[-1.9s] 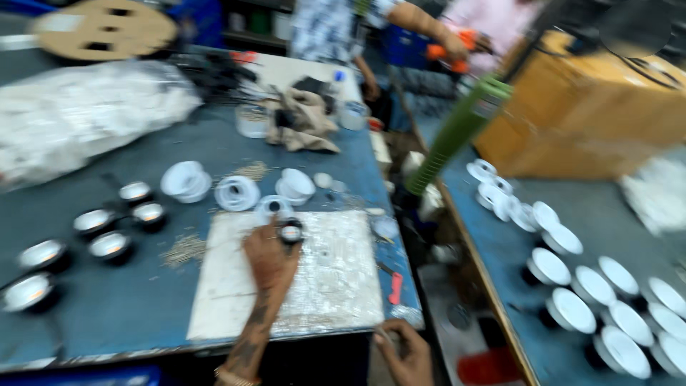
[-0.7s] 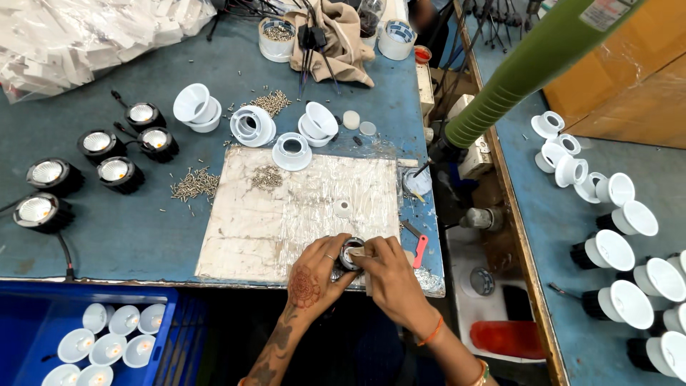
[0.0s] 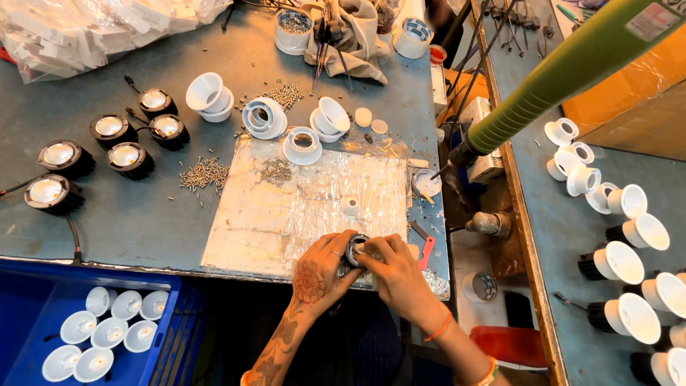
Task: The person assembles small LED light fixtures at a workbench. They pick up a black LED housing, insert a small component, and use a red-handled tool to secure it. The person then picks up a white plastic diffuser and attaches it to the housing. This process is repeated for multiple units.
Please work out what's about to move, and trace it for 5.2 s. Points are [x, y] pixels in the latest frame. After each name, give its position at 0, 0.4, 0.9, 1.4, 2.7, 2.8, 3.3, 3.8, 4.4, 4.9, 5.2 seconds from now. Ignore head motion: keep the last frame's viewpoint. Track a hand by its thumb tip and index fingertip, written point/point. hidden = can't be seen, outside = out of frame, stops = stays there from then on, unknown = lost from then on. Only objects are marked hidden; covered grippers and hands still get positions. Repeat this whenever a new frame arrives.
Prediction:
black LED housing with cable: [358, 250] [361, 252] [359, 250] [362, 247] [363, 243] [363, 242] [373, 245] [356, 250] [364, 256] [371, 256] [365, 253]
small beige wiping cloth: [370, 263] [374, 232] [407, 277] [450, 309] hidden hidden hidden hidden hidden hidden hidden
left hand: [363, 269]/[353, 232] [364, 269]/[353, 231] [366, 268]/[355, 230] [369, 261]/[359, 225] [371, 255]/[357, 223] [372, 255]/[355, 222] [375, 265]/[365, 226] [359, 270]/[344, 231] [370, 276]/[351, 234] stops
right hand: [376, 271]/[356, 254] [388, 251]/[369, 242] [419, 280]/[396, 257] [473, 312]/[471, 303] [461, 301]/[475, 293] [443, 315]/[445, 311] [305, 356]/[299, 340] [309, 329]/[306, 320] [387, 225]/[386, 215] [371, 215]/[368, 205] [374, 217]/[369, 204]

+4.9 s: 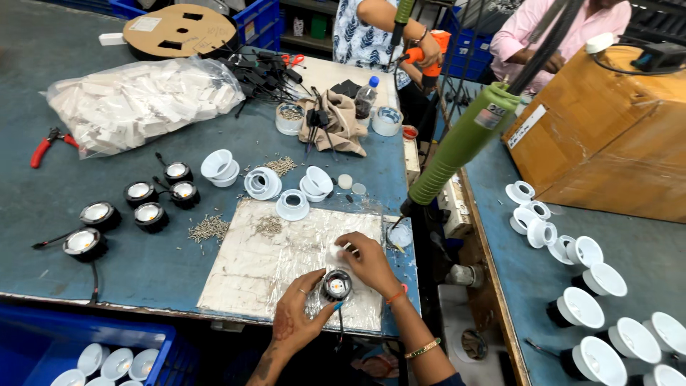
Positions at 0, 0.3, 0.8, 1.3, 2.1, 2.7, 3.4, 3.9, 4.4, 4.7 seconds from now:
small silver reflector cup: [336, 253] [333, 254] [339, 254] [342, 277] [336, 281] stops
left hand: [335, 304]/[322, 270] [334, 303]/[322, 268] [326, 302]/[318, 268] [324, 306]/[323, 267] [317, 304]/[333, 283] [322, 307]/[330, 284] [322, 302]/[330, 281] [326, 305]/[330, 281] [323, 301]/[331, 281] [328, 297]/[331, 277]
right hand: [341, 253]/[338, 244] [342, 254]/[338, 242] [340, 250]/[336, 242] [343, 273]/[333, 262] [337, 272]/[333, 265] [333, 274]/[332, 270] [333, 272]/[335, 266] stops

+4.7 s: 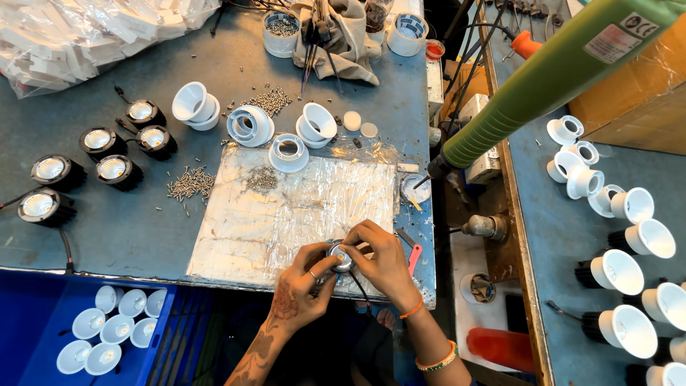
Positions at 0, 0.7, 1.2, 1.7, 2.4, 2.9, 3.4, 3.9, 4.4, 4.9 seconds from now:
black LED housing with cable: [340, 259] [342, 264] [341, 261] [343, 258] [341, 256] [326, 271] [278, 240] [242, 239] stops
small silver reflector cup: [340, 257] [342, 260] [341, 258] [343, 257] [341, 256] [310, 247] [278, 238] [240, 238] stops
left hand: [334, 277]/[338, 256] [332, 281]/[337, 255] [337, 283]/[336, 259] [338, 283]/[338, 264] [340, 285]/[321, 244] [331, 290]/[325, 256] [272, 273]/[254, 240] [211, 298]/[179, 284] [259, 316]/[228, 315] [243, 258]/[253, 254]
right hand: [341, 246]/[346, 243] [341, 243]/[345, 239] [341, 247]/[346, 242] [342, 252]/[347, 249] [365, 244]/[381, 201] [306, 269]/[328, 216] [385, 250]/[384, 232] [364, 262]/[364, 253] [364, 263]/[362, 256] [362, 265]/[359, 258]

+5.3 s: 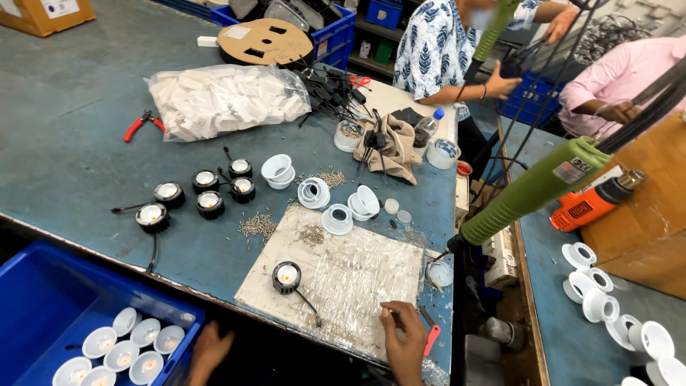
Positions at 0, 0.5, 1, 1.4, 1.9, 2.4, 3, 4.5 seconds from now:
stack of frosted lens discs: [391, 206] [391, 206] [387, 205] [389, 206] hidden hidden hidden [385, 308]
left hand: [240, 324]/[228, 311] [260, 269]/[262, 266] [257, 261]/[255, 261] [258, 261]/[256, 261] [256, 260]/[255, 261] [258, 260]/[256, 261] [259, 261]/[256, 261] [260, 256]/[255, 253]
right hand: [384, 309]/[383, 305] [386, 224]/[388, 214] [387, 210]/[382, 200] [385, 213]/[388, 202] [387, 209]/[388, 202] [386, 215]/[389, 206] [387, 206]/[389, 201] [379, 307]/[390, 295]

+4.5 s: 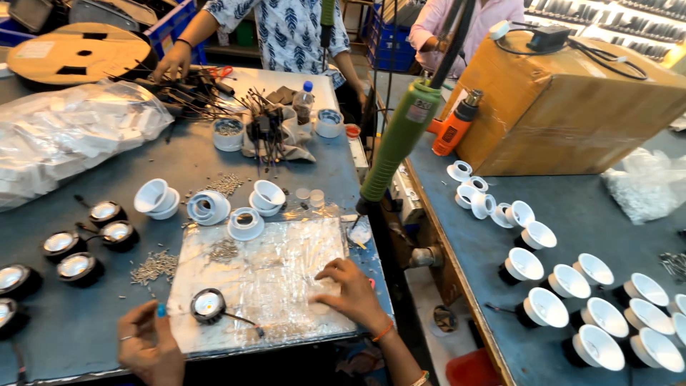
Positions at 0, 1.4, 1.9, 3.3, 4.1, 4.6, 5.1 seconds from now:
red-handled blade tool: [371, 284] [389, 301] [349, 337] [330, 344] [328, 344] [331, 340] [328, 346]
stack of frosted lens discs: [322, 295] [323, 309] [316, 298] stops
left hand: [165, 307]/[158, 306] [315, 307]/[317, 294] [292, 335]/[290, 316] [295, 348]/[295, 332] stops
right hand: [316, 297]/[322, 281] [386, 285]/[378, 271] [342, 311]/[331, 318] [305, 333]/[305, 333] [304, 333]/[303, 332] [308, 337]/[304, 336] [309, 335]/[309, 334]

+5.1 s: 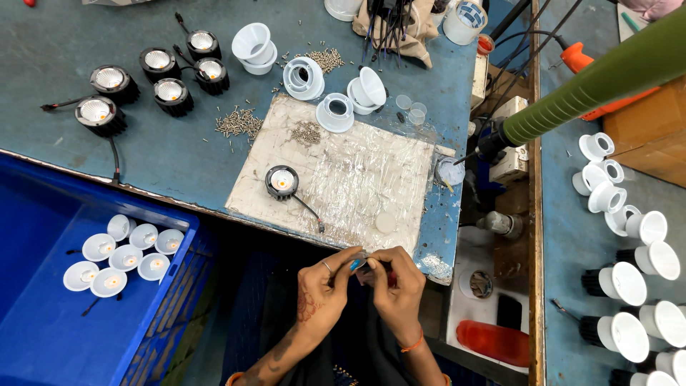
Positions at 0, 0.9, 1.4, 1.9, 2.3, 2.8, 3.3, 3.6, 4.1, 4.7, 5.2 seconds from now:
thin clear lens disc: [362, 261] [361, 257] [360, 251] [362, 256] [363, 261] [352, 253] [356, 260] [363, 265] [362, 262] [348, 269] [353, 267]
left hand: [350, 263]/[357, 246] [349, 264]/[359, 241] [345, 261]/[352, 236] [351, 268]/[361, 245] [349, 274]/[363, 249] [341, 259]/[345, 240] [344, 258]/[357, 251] [357, 276]/[358, 263] [351, 276]/[354, 253] [350, 271]/[354, 254] [352, 270]/[356, 254]

